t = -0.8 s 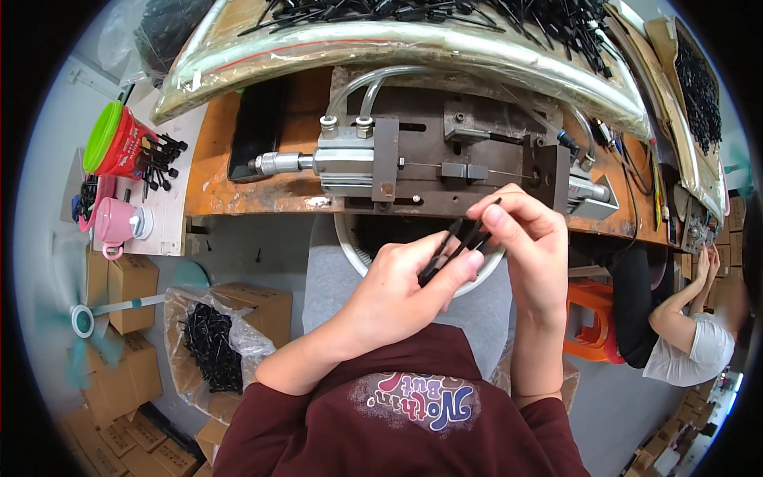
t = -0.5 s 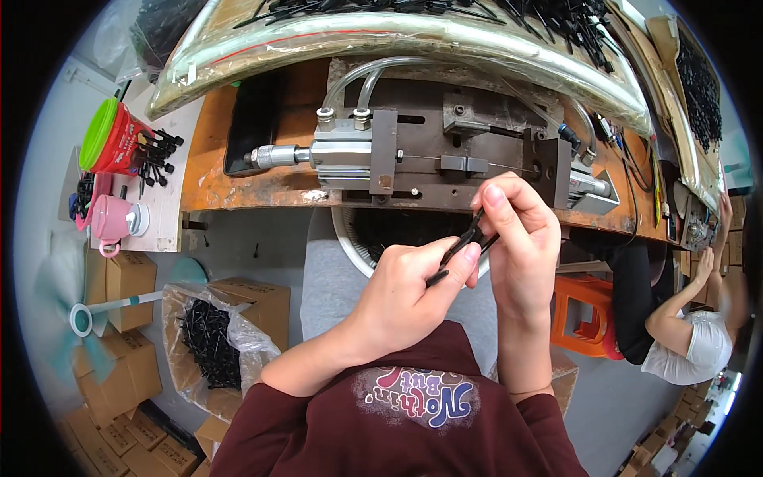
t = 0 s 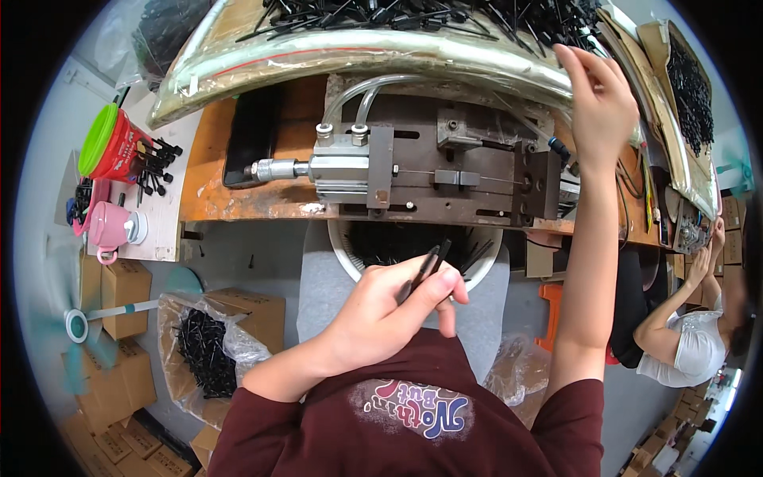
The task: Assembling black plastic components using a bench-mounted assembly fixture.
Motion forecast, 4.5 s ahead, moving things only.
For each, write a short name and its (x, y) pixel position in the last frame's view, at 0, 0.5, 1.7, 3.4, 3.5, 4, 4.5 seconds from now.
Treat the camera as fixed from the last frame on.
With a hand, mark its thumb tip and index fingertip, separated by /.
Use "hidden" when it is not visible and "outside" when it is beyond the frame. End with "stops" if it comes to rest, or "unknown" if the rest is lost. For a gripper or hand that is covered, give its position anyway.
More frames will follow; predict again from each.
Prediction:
bunch of black plastic stems: (426, 270) (426, 262) (464, 255) (431, 282) (439, 288) (453, 282) (437, 286)
left hand: (444, 268)/(452, 297) (452, 258)/(451, 280) (479, 252)/(459, 281) (434, 286)/(440, 265) (435, 278)/(448, 270) (442, 238)/(446, 238) (464, 289)/(460, 290)
right hand: (563, 52)/(569, 50) (440, 241)/(441, 225) (485, 208)/(478, 216) (446, 290)/(452, 278) (451, 292)/(454, 281) (507, 298)/(501, 288) (528, 264)/(516, 260)

